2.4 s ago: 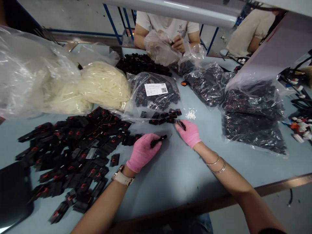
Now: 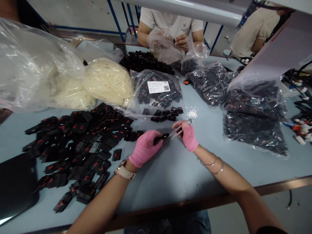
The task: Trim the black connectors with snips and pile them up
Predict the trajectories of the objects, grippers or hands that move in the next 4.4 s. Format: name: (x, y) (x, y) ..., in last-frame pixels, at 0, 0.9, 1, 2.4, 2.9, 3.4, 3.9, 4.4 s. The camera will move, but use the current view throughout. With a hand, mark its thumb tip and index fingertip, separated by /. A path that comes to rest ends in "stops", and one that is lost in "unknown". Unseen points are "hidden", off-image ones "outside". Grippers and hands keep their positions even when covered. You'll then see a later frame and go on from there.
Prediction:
small metal thread snips: (181, 129) (178, 135) (178, 135) (177, 134) (176, 135) (178, 135) (185, 124) (174, 129)
left hand: (161, 139)/(161, 138) (161, 139)/(161, 138) (161, 139)/(161, 138) (161, 139)/(161, 138) (161, 139)/(160, 138) (161, 139)/(160, 138) (166, 141)/(164, 138) (152, 133)/(152, 130)
right hand: (182, 120)/(173, 128) (170, 132)/(168, 136) (169, 133)/(167, 136) (169, 131)/(168, 134) (167, 132)/(167, 136) (169, 133)/(168, 136) (181, 121)/(177, 121) (173, 131)/(168, 126)

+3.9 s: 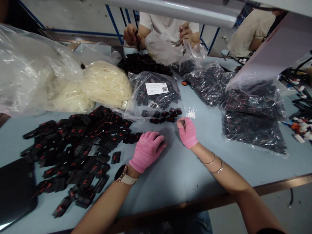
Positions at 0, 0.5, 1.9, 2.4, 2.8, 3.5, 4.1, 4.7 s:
small metal thread snips: (184, 125) (173, 130) (199, 112) (199, 115) (203, 114) (197, 117) (196, 114) (175, 132)
black plastic connector: (171, 120) (169, 125) (163, 142) (164, 140) (164, 140) (164, 141) (164, 140) (161, 141)
left hand: (165, 142)/(163, 139) (151, 135)/(150, 132) (164, 142)/(166, 139) (162, 141)/(165, 137) stops
right hand: (180, 122)/(176, 122) (172, 132)/(167, 127) (194, 113)/(195, 115) (194, 119)/(195, 118) (200, 118)/(197, 117) (194, 120)/(195, 120) (190, 119)/(193, 119) (168, 137)/(167, 138)

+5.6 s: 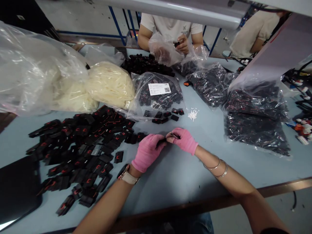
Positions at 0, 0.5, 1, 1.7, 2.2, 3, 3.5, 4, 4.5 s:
small metal thread snips: (175, 136) (174, 137) (172, 143) (178, 134) (176, 135) (171, 140) (166, 145) (172, 142) (167, 148)
right hand: (167, 139)/(166, 140) (167, 140)/(166, 139) (169, 143)/(164, 141) (171, 134)/(168, 134) (170, 136)/(167, 134) (171, 142)/(163, 135) (164, 142)/(162, 136) (170, 141)/(163, 133) (167, 144)/(160, 138)

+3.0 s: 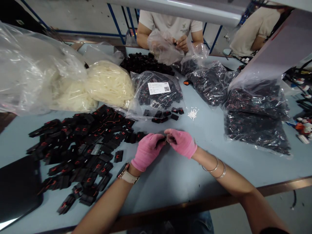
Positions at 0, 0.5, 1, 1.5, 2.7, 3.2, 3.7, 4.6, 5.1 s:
small metal thread snips: (171, 139) (166, 144) (172, 141) (167, 147) (181, 137) stops
right hand: (170, 141)/(163, 134) (164, 141)/(161, 136) (170, 140)/(163, 132) (167, 143)/(160, 137) (174, 131)/(172, 138) (175, 131)/(172, 138) (174, 132)/(171, 138) (174, 130)/(172, 137) (175, 130)/(173, 138)

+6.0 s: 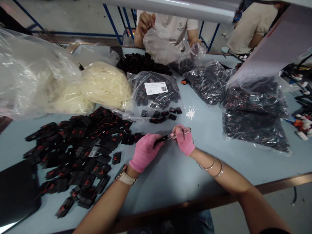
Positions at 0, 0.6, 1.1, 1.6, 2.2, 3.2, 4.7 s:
small metal thread snips: (181, 133) (181, 132) (190, 123) (176, 128) (172, 139) (197, 115) (192, 118)
black plastic connector: (161, 140) hidden hidden (134, 131) stops
black plastic connector: (172, 117) (172, 117) (172, 117) (172, 117) (161, 141) stops
left hand: (163, 140)/(161, 139) (159, 139)/(158, 137) (142, 134)/(143, 131) (159, 139)/(160, 137) (164, 142)/(162, 137) stops
right hand: (177, 127)/(175, 136) (176, 125)/(176, 134) (184, 119)/(181, 122) (175, 128)/(170, 121) (169, 141)/(165, 142) (193, 119)/(191, 117) (191, 121)/(192, 120)

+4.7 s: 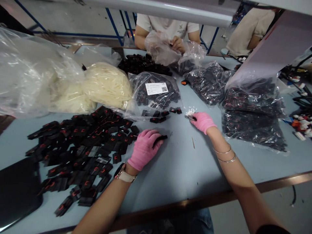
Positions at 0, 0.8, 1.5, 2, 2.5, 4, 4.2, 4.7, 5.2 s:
small metal thread snips: (192, 118) (186, 122) (172, 135) (170, 137) (165, 142) (167, 145) (171, 139) (176, 133) (177, 135)
right hand: (191, 121)/(191, 120) (184, 126)/(181, 125) (170, 139)/(165, 135) (170, 139)/(164, 136) (165, 140)/(163, 139) (168, 143)/(162, 143) (169, 140)/(163, 140) (173, 127)/(170, 135) (170, 131)/(170, 138)

